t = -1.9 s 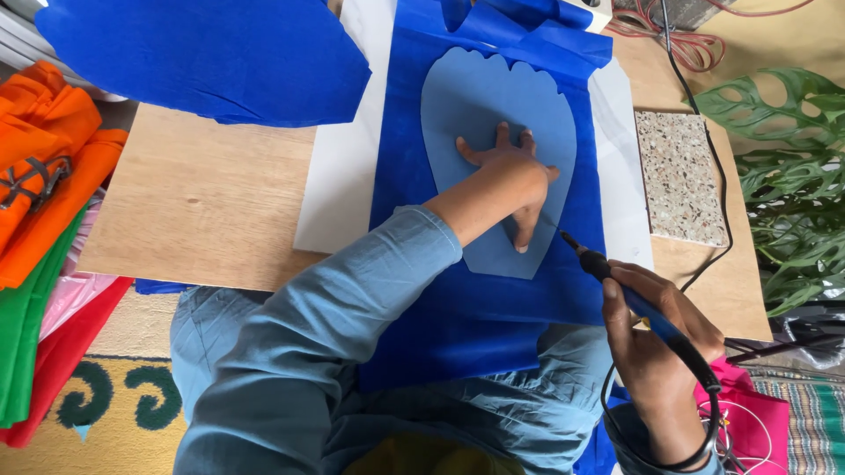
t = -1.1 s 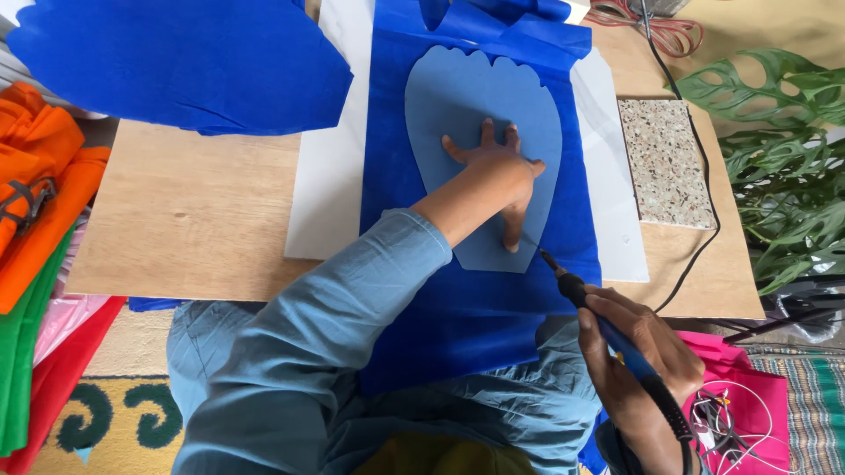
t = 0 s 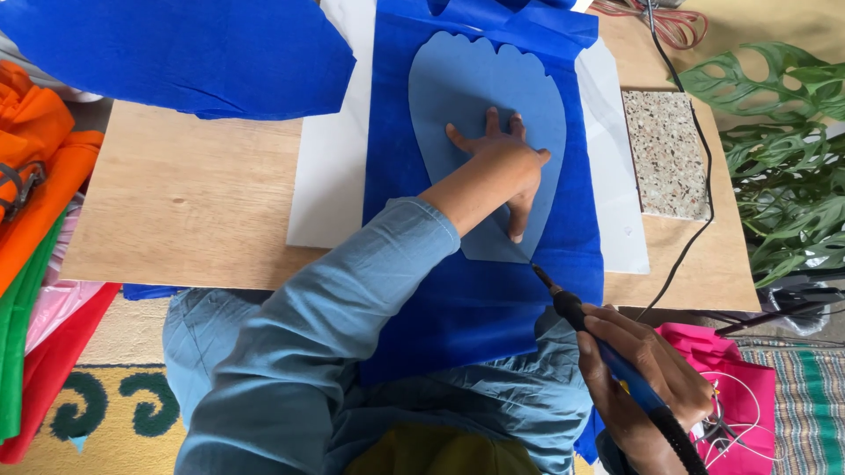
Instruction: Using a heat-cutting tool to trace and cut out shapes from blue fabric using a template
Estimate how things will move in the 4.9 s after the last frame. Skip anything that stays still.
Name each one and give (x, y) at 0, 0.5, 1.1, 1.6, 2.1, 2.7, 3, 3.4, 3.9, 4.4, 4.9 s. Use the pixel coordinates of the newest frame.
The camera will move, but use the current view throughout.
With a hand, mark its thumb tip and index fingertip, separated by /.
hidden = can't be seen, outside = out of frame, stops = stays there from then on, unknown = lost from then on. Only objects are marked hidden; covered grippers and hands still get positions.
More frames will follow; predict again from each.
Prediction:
blue and black soldering iron: (617, 362) (632, 374) (738, 116) (675, 69) (663, 77) (658, 76) (649, 68) (643, 67) (635, 62) (634, 61) (627, 47)
left hand: (520, 224)/(550, 153) (515, 243)/(551, 151) (520, 218)/(531, 127) (504, 183)/(531, 122) (525, 194)/(546, 120) (527, 191)/(546, 112) (527, 191)/(546, 113) (526, 192)/(544, 117) (527, 170)/(542, 102) (532, 169)/(547, 92) (525, 172)/(544, 97)
right hand: (581, 332)/(589, 322) (594, 346)/(600, 333) (714, 97)/(710, 100) (646, 61)/(651, 65) (638, 62)/(641, 70) (634, 63)/(638, 69) (626, 55)/(630, 59) (620, 53)/(625, 60) (613, 50)/(620, 55) (612, 47)/(618, 52) (602, 34)/(608, 39)

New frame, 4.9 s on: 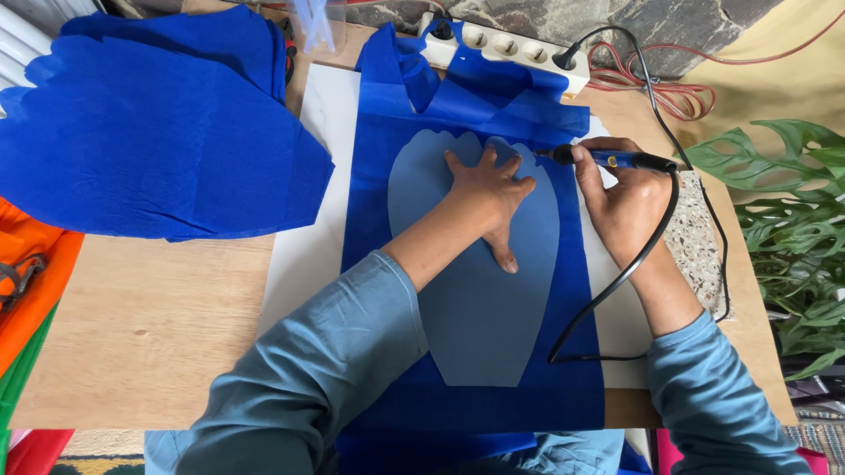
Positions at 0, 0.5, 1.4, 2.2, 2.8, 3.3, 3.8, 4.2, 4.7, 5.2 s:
blue and black soldering iron: (606, 158) (599, 152) (592, 146) (590, 143) (578, 135) (570, 135) (568, 137) (563, 144) stops
left hand: (507, 274)/(528, 190) (510, 276)/(529, 188) (511, 276)/(527, 189) (511, 276)/(524, 194) (513, 271)/(525, 192) (513, 273)/(523, 192) (518, 261)/(511, 195) (508, 257)/(509, 197) (505, 257)/(499, 188) (500, 260)/(496, 190)
right hand: (578, 146)/(586, 148) (572, 138)/(581, 150) (564, 131)/(574, 149) (565, 130)/(570, 144) (566, 134)/(569, 144) (560, 135)/(563, 148) (546, 129)/(552, 143) (535, 131)/(543, 149) (537, 136)/(541, 151) (543, 147)/(550, 162)

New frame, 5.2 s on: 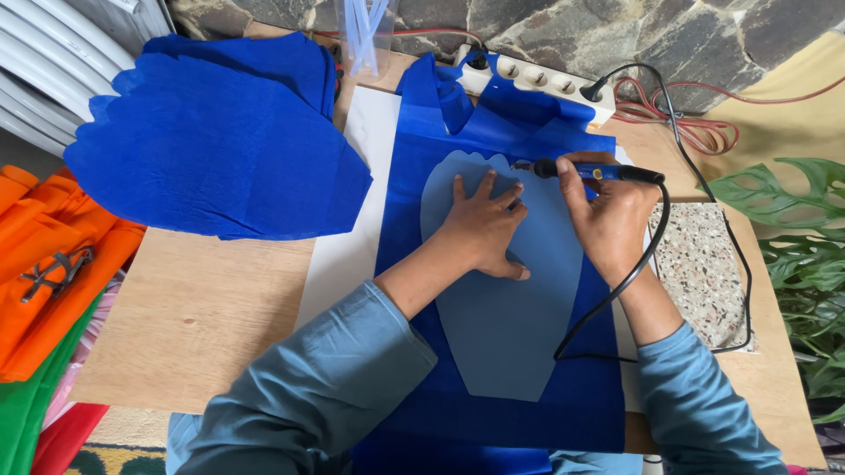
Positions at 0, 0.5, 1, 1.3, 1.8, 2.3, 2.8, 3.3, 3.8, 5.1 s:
blue and black soldering iron: (589, 170) (590, 172) (580, 161) (575, 158) (570, 152) (564, 154) (563, 156) (565, 156) (569, 155) (556, 154)
right hand: (573, 170)/(578, 185) (578, 171)/(583, 186) (566, 158)/(570, 168) (565, 156)/(568, 165) (555, 152)/(567, 173) (554, 156)/(562, 168) (553, 158)/(561, 169) (556, 158)/(562, 171) (560, 158)/(563, 165) (544, 154)/(551, 165)

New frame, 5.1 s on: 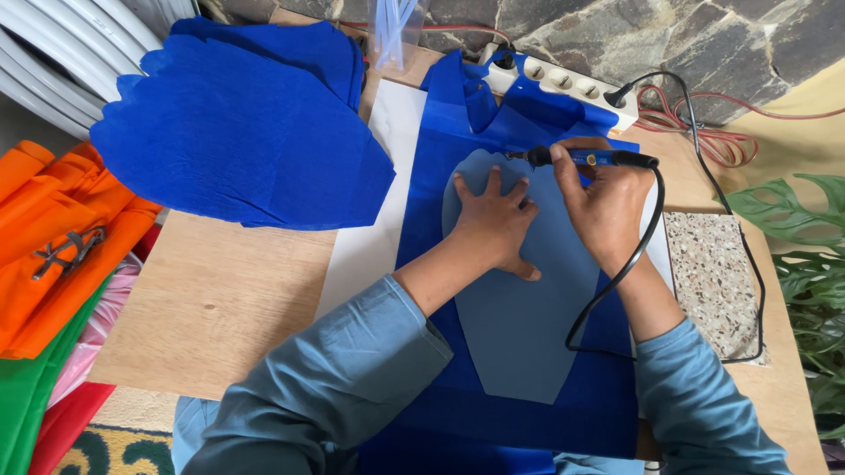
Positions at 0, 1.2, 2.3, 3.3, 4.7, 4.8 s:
blue and black soldering iron: (582, 157) (572, 151) (554, 147) (546, 154) (535, 157) (533, 159)
left hand: (534, 278)/(531, 209) (536, 279)/(531, 210) (536, 275)/(531, 209) (537, 279)/(531, 209) (529, 301)/(529, 234) (529, 302)/(528, 234)
right hand: (571, 157)/(577, 168) (560, 151)/(565, 164) (541, 148)/(549, 164) (533, 157)/(536, 164) (516, 159)/(526, 175) (517, 158)/(526, 174)

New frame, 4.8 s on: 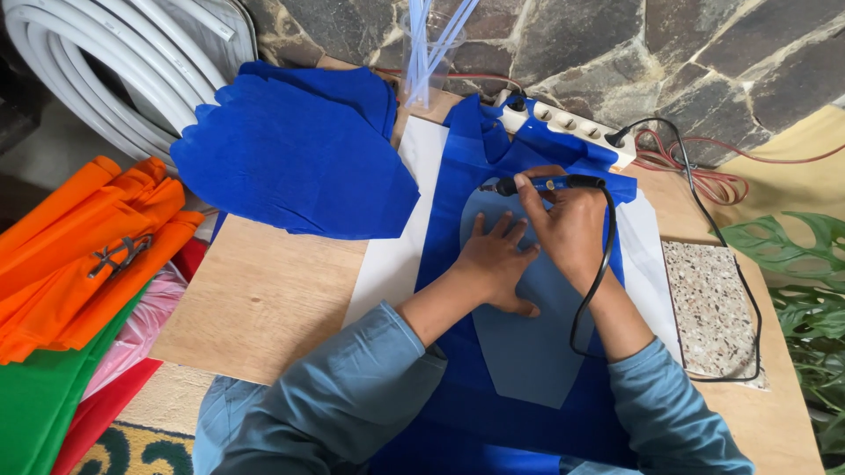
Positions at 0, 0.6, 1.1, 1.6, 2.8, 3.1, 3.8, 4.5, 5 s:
blue and black soldering iron: (541, 183) (537, 193) (532, 192) (517, 205) (516, 231) (517, 238) (516, 246) (522, 265) (528, 270)
left hand: (537, 311)/(536, 252) (539, 310)/(539, 248) (537, 315)/(531, 265) (535, 349)/(530, 269) (537, 355)/(532, 271) (536, 355)/(532, 269) (528, 344)/(523, 299) (532, 356)/(535, 301) (530, 348)/(522, 303)
right hand: (528, 182)/(535, 197) (526, 196)/(531, 206) (518, 196)/(522, 196) (496, 198)/(497, 200) (492, 224)/(496, 223) (493, 230)/(497, 229) (492, 238)/(498, 238) (499, 255)/(502, 255) (503, 261)/(508, 259)

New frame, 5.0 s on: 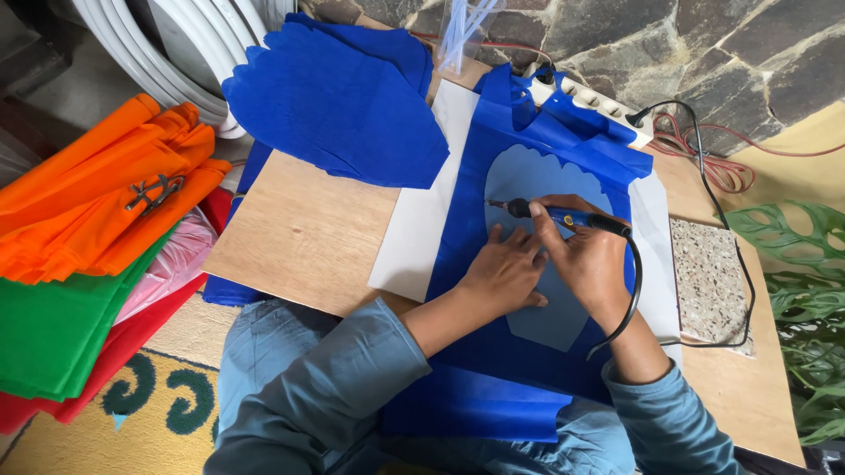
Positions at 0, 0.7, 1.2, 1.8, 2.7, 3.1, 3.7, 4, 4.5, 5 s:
blue and black soldering iron: (557, 215) (560, 228) (582, 219) (558, 148) (544, 159) (538, 171) (541, 188) (547, 198) (553, 212) (557, 224)
left hand: (545, 298)/(540, 259) (545, 299)/(539, 270) (544, 301)/(540, 272) (554, 309)/(542, 257) (540, 304)/(535, 254) (540, 303)/(532, 250) (541, 302)/(529, 249) stops
right hand: (535, 206)/(539, 205) (534, 216)/(539, 217) (556, 209)/(560, 211) (551, 145)/(552, 149) (528, 150)/(534, 159) (521, 159)/(527, 165) (519, 178)/(528, 181) (520, 189)/(529, 189) (529, 202)/(536, 205) (532, 212)/(538, 218)

